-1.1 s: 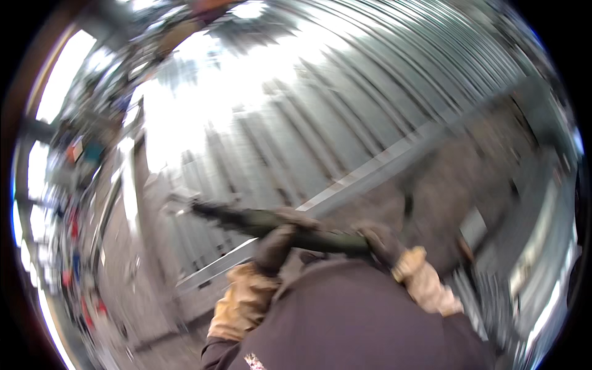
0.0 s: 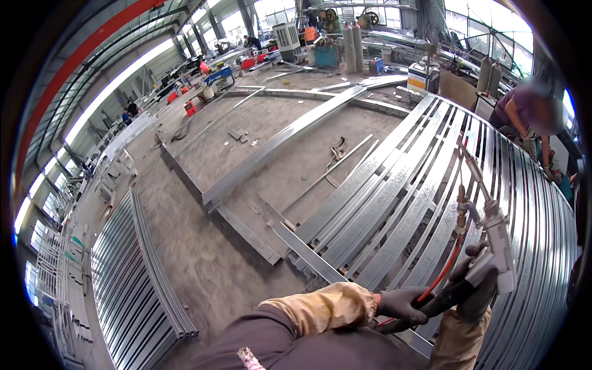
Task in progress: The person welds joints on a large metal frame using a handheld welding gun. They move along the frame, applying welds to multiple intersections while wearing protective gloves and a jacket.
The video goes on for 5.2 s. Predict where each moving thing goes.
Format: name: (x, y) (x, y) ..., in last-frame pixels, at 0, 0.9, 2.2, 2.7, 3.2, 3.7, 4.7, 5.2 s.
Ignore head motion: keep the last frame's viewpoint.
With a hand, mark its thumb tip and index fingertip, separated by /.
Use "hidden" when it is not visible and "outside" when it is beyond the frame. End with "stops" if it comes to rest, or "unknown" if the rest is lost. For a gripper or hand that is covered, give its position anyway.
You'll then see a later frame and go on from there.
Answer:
silver handheld welding gun with cable: (495, 242) (466, 169) (332, 214) stops
left hand: (422, 321)/(436, 306) (271, 262)/(288, 230) (279, 219)/(273, 212) (277, 217)/(271, 212) (277, 216)/(272, 210) (277, 216)/(274, 213) (272, 215)/(267, 210) (274, 215)/(269, 213)
right hand: (498, 264)/(481, 244) (459, 143)/(451, 138) (332, 217)/(330, 221) (332, 219)/(331, 223) (333, 221)/(332, 225) (333, 221)/(331, 226) (334, 223)/(333, 229) (335, 223)/(335, 230)

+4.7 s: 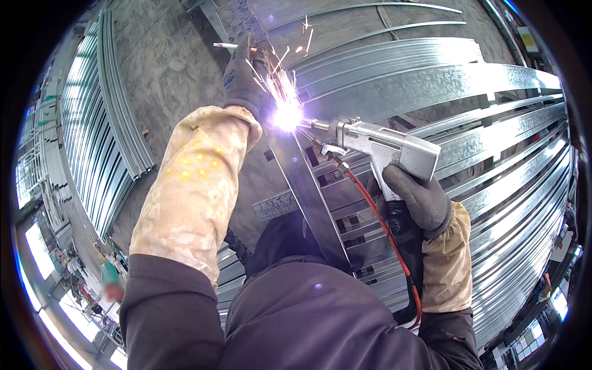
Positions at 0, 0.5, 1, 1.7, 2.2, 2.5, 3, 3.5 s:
silver handheld welding gun with cable: (386, 146) (388, 151) (390, 156) (392, 161) (393, 165) (393, 169) (394, 173) (395, 178)
right hand: (384, 173)/(373, 167) (387, 176)/(375, 175) (387, 182)/(377, 184) (389, 187)/(381, 187) (391, 191)/(381, 186) (391, 193)/(380, 186) (393, 199)/(383, 201) (393, 205)/(384, 207)

